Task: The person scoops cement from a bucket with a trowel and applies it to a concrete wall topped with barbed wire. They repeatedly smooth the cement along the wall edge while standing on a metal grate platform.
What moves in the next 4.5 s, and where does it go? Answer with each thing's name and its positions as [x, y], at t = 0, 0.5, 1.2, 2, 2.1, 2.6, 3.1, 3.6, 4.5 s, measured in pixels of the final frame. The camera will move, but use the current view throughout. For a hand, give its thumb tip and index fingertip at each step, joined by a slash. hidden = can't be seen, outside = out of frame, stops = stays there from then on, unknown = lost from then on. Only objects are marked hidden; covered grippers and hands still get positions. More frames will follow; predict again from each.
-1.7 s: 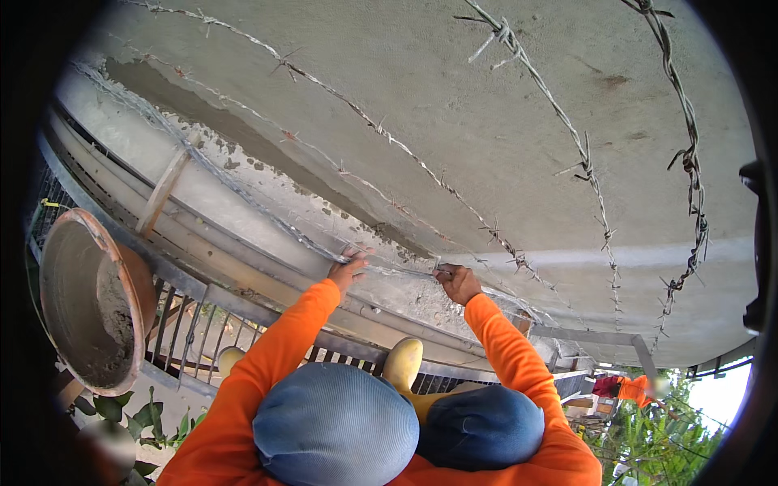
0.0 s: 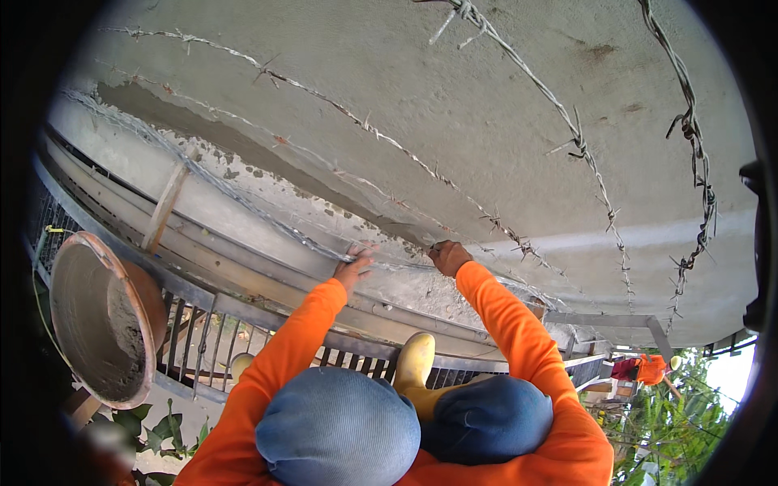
wooden-handled metal trowel: [425, 248] [451, 261] [435, 252] [444, 247] [444, 246] [416, 240] [109, 307] [135, 322] [465, 274]
left hand: [369, 260]/[369, 246] [368, 259]/[367, 243] [368, 260]/[366, 243] [365, 259]/[364, 242] [365, 259]/[364, 242] [370, 258]/[368, 243] [390, 240]/[387, 229] [389, 241]/[388, 232] [365, 260]/[364, 246]
right hand: [429, 252]/[435, 252] [455, 267]/[459, 264] [440, 261]/[444, 258] [448, 258]/[452, 256] [450, 259]/[452, 257] [422, 258]/[425, 253] [105, 286]/[105, 288] [145, 297]/[132, 296] [463, 280]/[465, 279]

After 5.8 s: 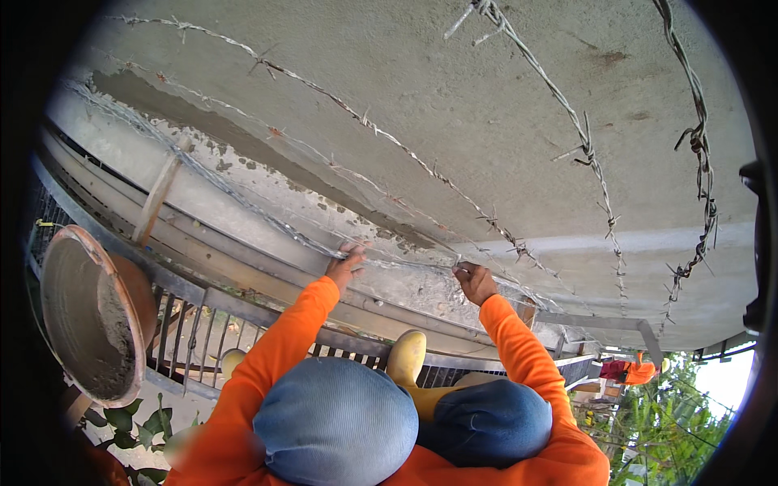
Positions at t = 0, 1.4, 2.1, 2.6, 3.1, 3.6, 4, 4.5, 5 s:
wooden-handled metal trowel: [457, 264] [437, 249] [418, 236] [417, 235] [430, 249] [463, 260] [448, 250] [432, 235] [432, 274]
left hand: [361, 257]/[358, 243] [361, 255]/[361, 241] [362, 256]/[362, 242] [364, 254]/[359, 240] [362, 256]/[361, 241] [358, 254]/[358, 239] [357, 250]/[356, 235] [361, 253]/[360, 237] [360, 234]/[353, 223]
right hand: [455, 266]/[458, 266] [441, 264]/[448, 261] [423, 250]/[428, 244] [421, 245]/[424, 243] [429, 253]/[436, 253] [467, 269]/[471, 272] [455, 263]/[462, 264] [436, 251]/[443, 249] [433, 305]/[442, 300]

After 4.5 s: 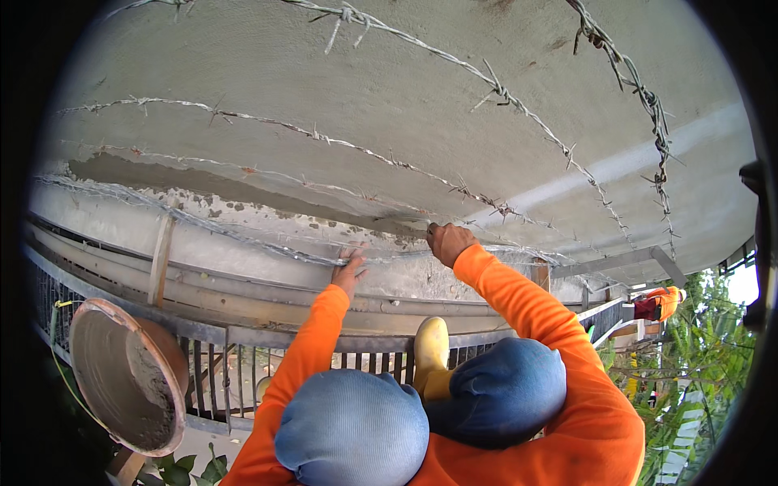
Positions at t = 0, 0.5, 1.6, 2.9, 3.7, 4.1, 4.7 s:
wooden-handled metal trowel: [424, 224] [434, 260] [175, 281] [163, 373] [269, 382] [439, 359] [610, 306]
orange cement bucket with yellow handle: [128, 375] [128, 375] [128, 375] [128, 378] [244, 358] [517, 339] [645, 360]
left hand: [361, 259]/[357, 245] [356, 242]/[347, 233] [259, 335]/[268, 327] [72, 369]/[67, 366] outside/[290, 474] [573, 452]/[546, 399] [126, 443]/[118, 426]
right hand: [429, 237]/[436, 233] [440, 287]/[448, 281] [217, 337]/[200, 303] [380, 314]/[371, 313] outside/[358, 421] [556, 427]/[550, 377] [685, 347]/[680, 355]

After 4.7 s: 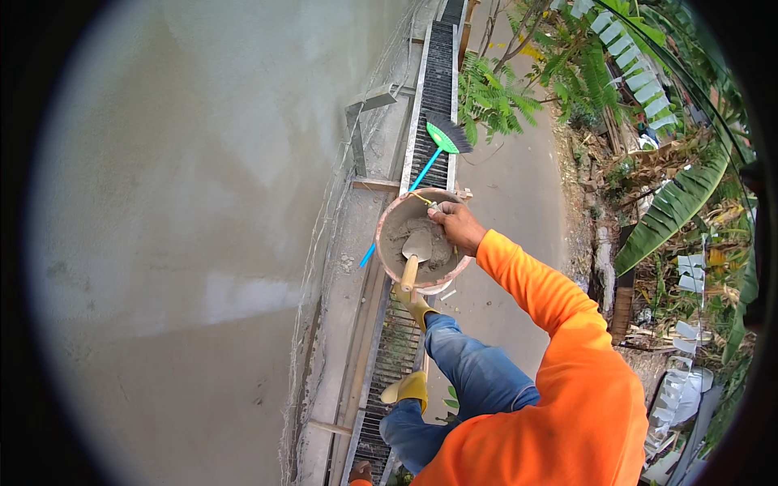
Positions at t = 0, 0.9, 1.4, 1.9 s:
orange cement bucket with yellow handle: [424, 239] [404, 154] [392, 160] [394, 158]
left hand: [370, 462]/[369, 462] [361, 413]/[361, 414] [366, 430]/[365, 428] [365, 428]/[365, 428]
right hand: [430, 211]/[433, 221] [403, 134]/[405, 140] [394, 146]/[395, 141] [439, 214]/[449, 207]

